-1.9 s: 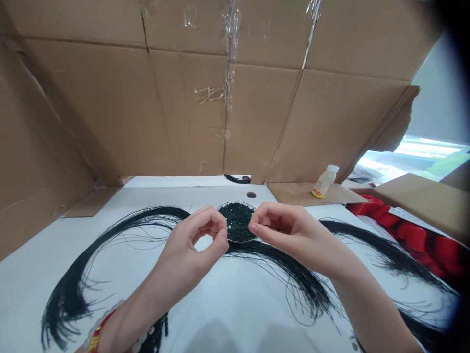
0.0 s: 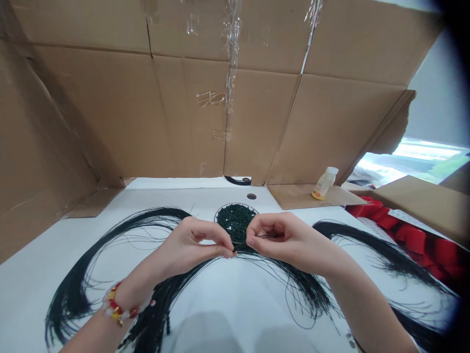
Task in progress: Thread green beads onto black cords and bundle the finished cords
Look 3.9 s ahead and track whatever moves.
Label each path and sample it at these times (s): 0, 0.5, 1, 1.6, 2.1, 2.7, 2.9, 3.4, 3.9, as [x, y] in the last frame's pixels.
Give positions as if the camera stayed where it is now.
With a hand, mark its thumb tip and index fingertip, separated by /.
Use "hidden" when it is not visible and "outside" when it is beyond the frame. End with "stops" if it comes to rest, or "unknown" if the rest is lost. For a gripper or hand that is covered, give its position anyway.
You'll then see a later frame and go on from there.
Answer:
thin black cord: hidden hidden hidden hidden hidden hidden hidden [63, 269] outside
left hand: [235, 250]/[232, 257] [159, 237]/[162, 239] [151, 281]/[155, 293] [34, 339]/[46, 340] [4, 341]/[37, 323] [14, 328]/[38, 321] [26, 331]/[49, 311] [64, 321]/[70, 280] [132, 235]/[129, 225]

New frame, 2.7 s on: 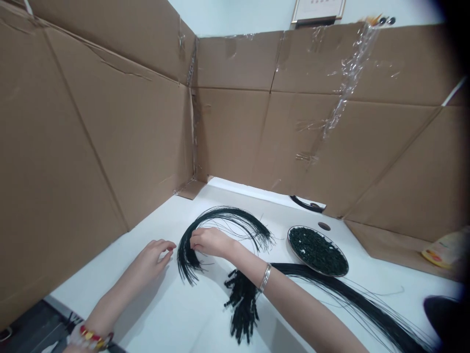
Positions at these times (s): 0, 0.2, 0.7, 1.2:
thin black cord: hidden hidden [194, 226] [189, 247]
left hand: [174, 250]/[177, 252] [178, 255]/[183, 249] [191, 260]/[191, 235] [220, 219]/[218, 211]
right hand: [191, 251]/[190, 246] [191, 248]/[191, 242] [191, 226]/[192, 222] [190, 249]/[189, 248]

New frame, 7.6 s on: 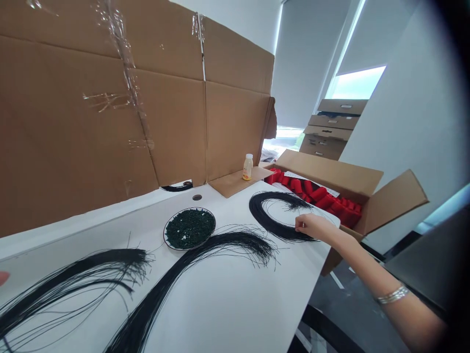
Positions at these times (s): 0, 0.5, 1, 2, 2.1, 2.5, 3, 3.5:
thin black cord: hidden hidden [92, 261] [125, 242] [126, 241] [129, 238] [133, 226] [141, 226]
thin black cord: [296, 228] [283, 197] [264, 160] [149, 221] [150, 218] [140, 234] [139, 225] [144, 224]
right hand: [295, 228]/[296, 226] [281, 197]/[282, 199] [266, 157]/[264, 157] [140, 225]/[148, 233] [142, 221]/[153, 232] [130, 236]/[154, 246] [131, 238]/[138, 233] [139, 239]/[156, 240]

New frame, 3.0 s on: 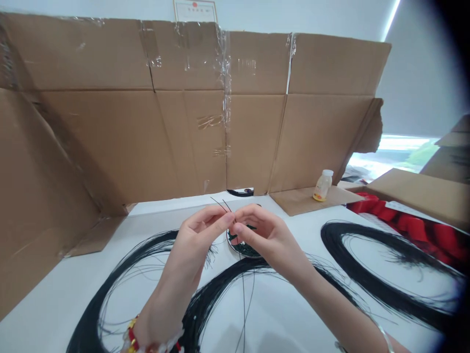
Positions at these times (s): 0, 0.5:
right hand: [231, 229]/[231, 225] [234, 231]/[244, 237]

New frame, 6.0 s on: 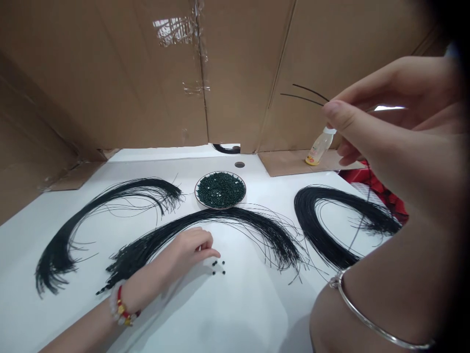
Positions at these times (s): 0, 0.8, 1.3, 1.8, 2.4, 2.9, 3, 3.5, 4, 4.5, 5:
thin black cord: hidden hidden [273, 122] [170, 163] [150, 174] [146, 173] [146, 173] [142, 174] [149, 177] [151, 176] [146, 176]
thin black cord: hidden hidden [274, 118] [171, 159] [152, 167] [147, 169] [148, 169] [144, 169] [150, 174] [152, 172] [148, 172]
small green bead: [217, 262] [217, 262] [200, 228] [173, 172] [133, 170] stops
small green bead: [213, 264] [213, 264] hidden hidden [122, 164] hidden hidden hidden hidden hidden [119, 164]
left hand: [217, 250]/[206, 255] [213, 237]/[216, 240] [216, 264]/[216, 278] [172, 174]/[177, 175] [128, 166]/[130, 164] [130, 166]/[127, 165] [131, 166]/[129, 165] [127, 168]/[126, 167] [132, 169]/[124, 167] [135, 172]/[127, 169] [132, 167]/[128, 164]

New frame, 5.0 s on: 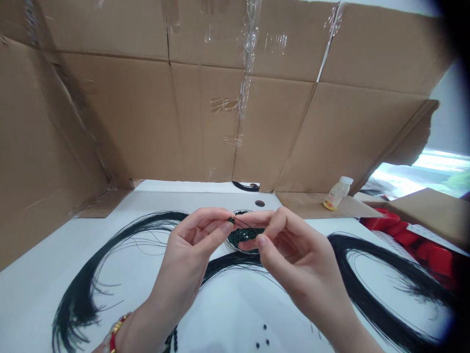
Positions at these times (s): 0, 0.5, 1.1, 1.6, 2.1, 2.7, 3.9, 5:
thin black cord: [250, 230] [249, 234] [248, 235] [249, 239] [255, 236] [253, 237] [255, 239] [255, 239]
thin black cord: [251, 227] [250, 231] [250, 232] [250, 236] [253, 232] [251, 234] [255, 236] [255, 236]
small green bead: [233, 221] [233, 223] [234, 225] [243, 234] [251, 231] [249, 234] stops
small green bead: [230, 219] [229, 221] [230, 223] [237, 229] [225, 221] [228, 223] [232, 229] [235, 231]
left hand: [236, 221]/[231, 217] [234, 222]/[227, 219] [234, 225]/[227, 222] [239, 230]/[233, 226] [228, 222]/[220, 216] [230, 222]/[222, 218] [233, 227]/[226, 224] [236, 231]/[227, 228]
right hand: [252, 237]/[270, 255] [251, 244]/[271, 263] [250, 253]/[269, 267] [249, 238]/[260, 255] [258, 241]/[276, 259] [256, 240]/[276, 262] [256, 251]/[278, 269] [259, 250]/[283, 266]

